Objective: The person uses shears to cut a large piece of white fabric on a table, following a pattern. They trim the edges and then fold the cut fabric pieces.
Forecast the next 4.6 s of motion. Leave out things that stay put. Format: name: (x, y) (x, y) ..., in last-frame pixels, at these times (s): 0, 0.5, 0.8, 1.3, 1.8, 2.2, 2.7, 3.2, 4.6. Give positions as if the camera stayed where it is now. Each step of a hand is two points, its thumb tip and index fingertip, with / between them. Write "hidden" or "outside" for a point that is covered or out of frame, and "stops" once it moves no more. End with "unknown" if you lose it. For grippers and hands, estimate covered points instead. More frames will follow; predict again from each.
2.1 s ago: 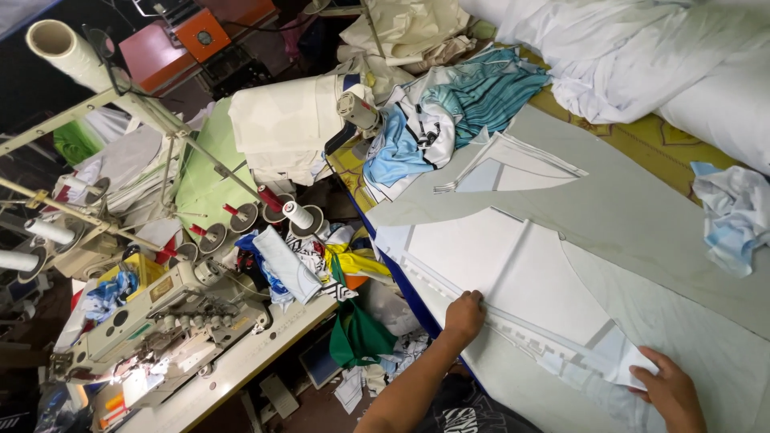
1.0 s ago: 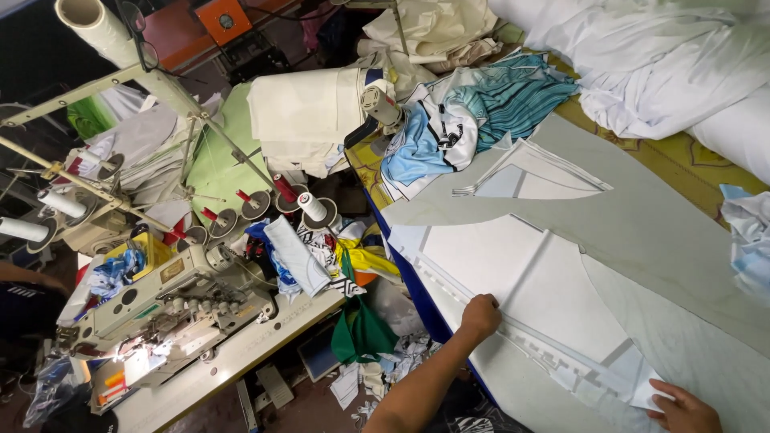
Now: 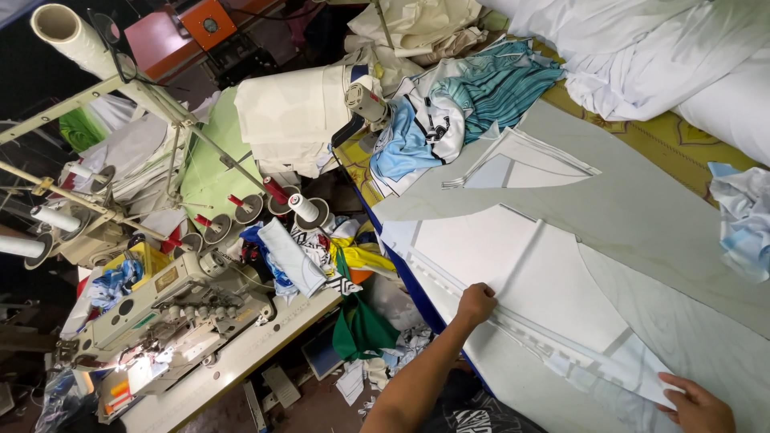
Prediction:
white fabric panel with round logo: (499, 267) (499, 267) (499, 267) (499, 267) (499, 267) (499, 267) (499, 267) (499, 267) (535, 312)
white and pale blue fabric offcut: (577, 307) (590, 313) (596, 316) (600, 321) (633, 324) (662, 333) (685, 342) (712, 365) outside
left hand: (489, 302)/(493, 300) (496, 306)/(490, 296) (498, 304)/(497, 300) (503, 303)/(501, 296) (604, 352)/(607, 326) (577, 332)/(572, 314) (644, 374)/(646, 358) (596, 358)/(604, 342) (400, 250)/(396, 253)
right hand: (667, 395)/(661, 380) (679, 406)/(677, 389) (678, 410)/(676, 393) (679, 425)/(679, 414) outside outside (739, 408)/(738, 403) (674, 374)/(710, 381) outside

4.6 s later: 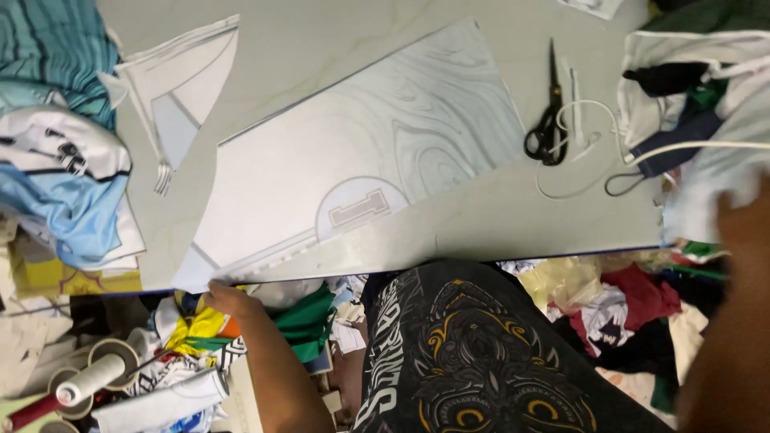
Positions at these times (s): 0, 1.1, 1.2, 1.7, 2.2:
white fabric panel with round logo: (355, 168) (324, 143) (319, 143) (326, 158) (359, 134)
white and pale blue fabric offcut: (716, 180) (649, 202) stops
left hand: (213, 279)/(216, 282) (147, 217)/(140, 217) (144, 235)/(134, 233) (206, 251)/(184, 247) (247, 172)/(220, 165)
right hand: (678, 201)/(703, 183) (443, 161)/(445, 160) (446, 162)/(446, 162) (445, 109)/(454, 82) (495, 95)/(516, 65)

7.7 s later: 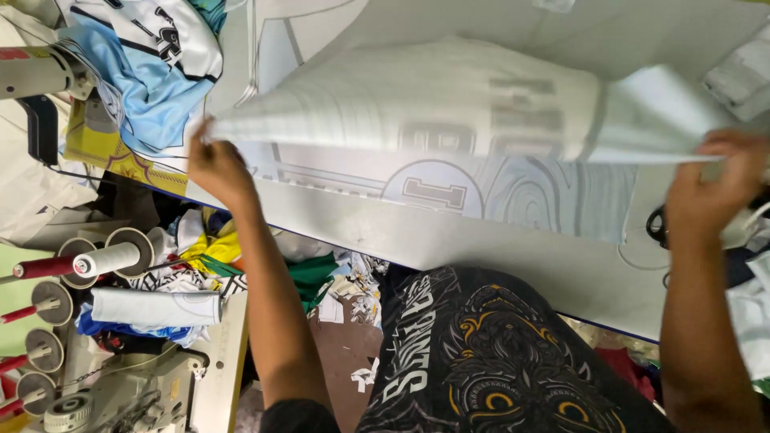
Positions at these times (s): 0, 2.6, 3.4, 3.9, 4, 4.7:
white marbled fabric panel with lettering: (463, 108) (431, 86) (443, 145) (441, 142) (444, 142) (457, 150)
left hand: (219, 140)/(215, 116) (179, 110)/(191, 89) (275, 176)/(265, 144) (267, 171)/(245, 132) (268, 170)/(246, 131) (283, 173)/(261, 142)

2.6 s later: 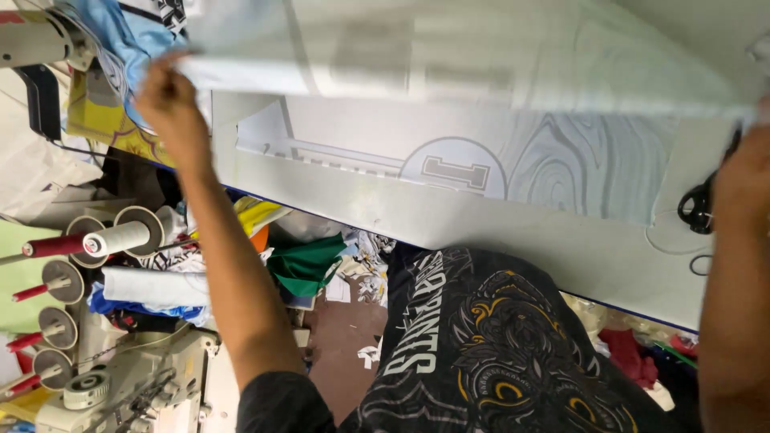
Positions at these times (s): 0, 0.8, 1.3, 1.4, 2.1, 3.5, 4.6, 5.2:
white marbled fabric panel with lettering: (451, 54) (457, 120) (456, 116) (458, 117) (472, 126) (465, 153) (487, 142) (469, 145)
stack of triangular fabric pieces: (288, 22) (288, 22) (288, 22) (288, 22) (288, 22) (288, 22) (288, 22) outside
left hand: (182, 77)/(194, 54) (283, 151)/(271, 117) (273, 147)/(250, 104) (274, 145)/(251, 103) (290, 149)/(267, 115) (272, 166)/(233, 143) (313, 76)/(301, 51) (462, 5)/outside

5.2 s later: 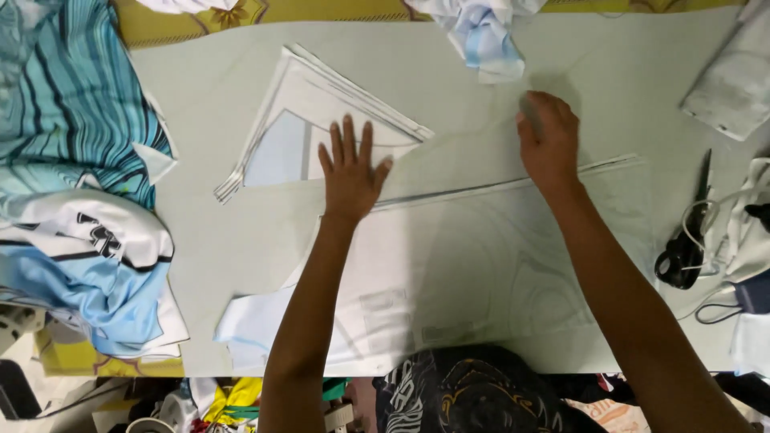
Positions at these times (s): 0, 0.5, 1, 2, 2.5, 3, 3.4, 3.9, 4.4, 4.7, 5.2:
stack of triangular fabric pieces: (315, 126) (339, 120) (349, 124) (349, 124) (359, 124) (363, 114) stops
crumpled pale blue fabric bundle: (484, 30) (493, 32) (512, 16) outside outside stops
small white and pale blue fabric scrap: hidden hidden (452, 31) (452, 31) (453, 23) (470, 47) (432, 137) (381, 147) (394, 133) (397, 134) (395, 141)
left hand: (391, 158)/(368, 122) (401, 162)/(384, 126) (407, 168)/(392, 131) (413, 170)/(395, 132) (363, 131)/(333, 105) (400, 93)/(390, 55) (410, 156)/(410, 159) (358, 129)/(356, 127) (367, 92)/(371, 85) (358, 115)/(361, 117) (416, 152)/(441, 162)
right hand: (522, 114)/(529, 93) (527, 19)/(534, 22) outside (540, 13)/outside (478, 43)/(490, 42) (492, 30)/(468, 13) (465, 122)/(443, 104) (419, 160)/(422, 155) (438, 142)/(438, 140) (431, 143)/(432, 147) (434, 154)/(433, 155)

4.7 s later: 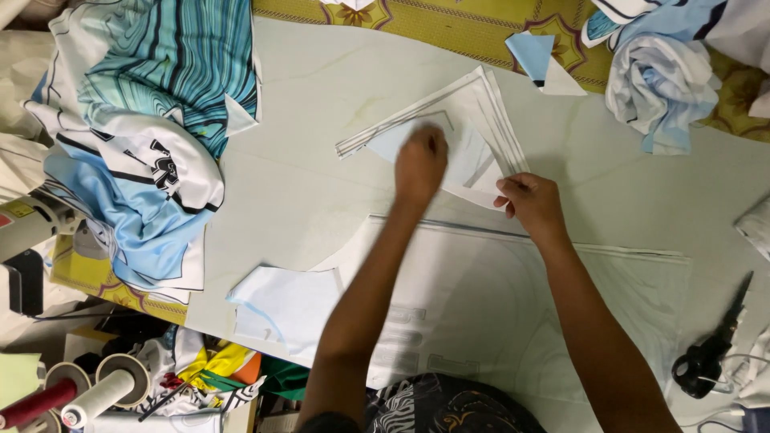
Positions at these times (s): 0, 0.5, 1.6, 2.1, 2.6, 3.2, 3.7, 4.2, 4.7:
small white and pale blue fabric scrap: (472, 166) (469, 172) (591, 92) stops
small blue and white piece with black stripe: (541, 64) (541, 64) (541, 64) (542, 48) (500, 191) (460, 171) (426, 168) stops
left hand: (443, 138)/(443, 140) (482, 187)/(501, 204) (534, 127)/(540, 104) (492, 187)/(498, 174) (460, 154)/(467, 147) (428, 154)/(435, 147) (392, 165)/(399, 155) (393, 160)/(388, 158) (387, 155)/(383, 154)
right hand: (501, 183)/(499, 188) (504, 194)/(502, 195) (639, 106)/(634, 97) (540, 71)/(545, 72) (511, 177)/(503, 167) (488, 172)/(486, 157) (464, 177)/(457, 173) (466, 181)/(463, 179) (463, 181)/(458, 180)

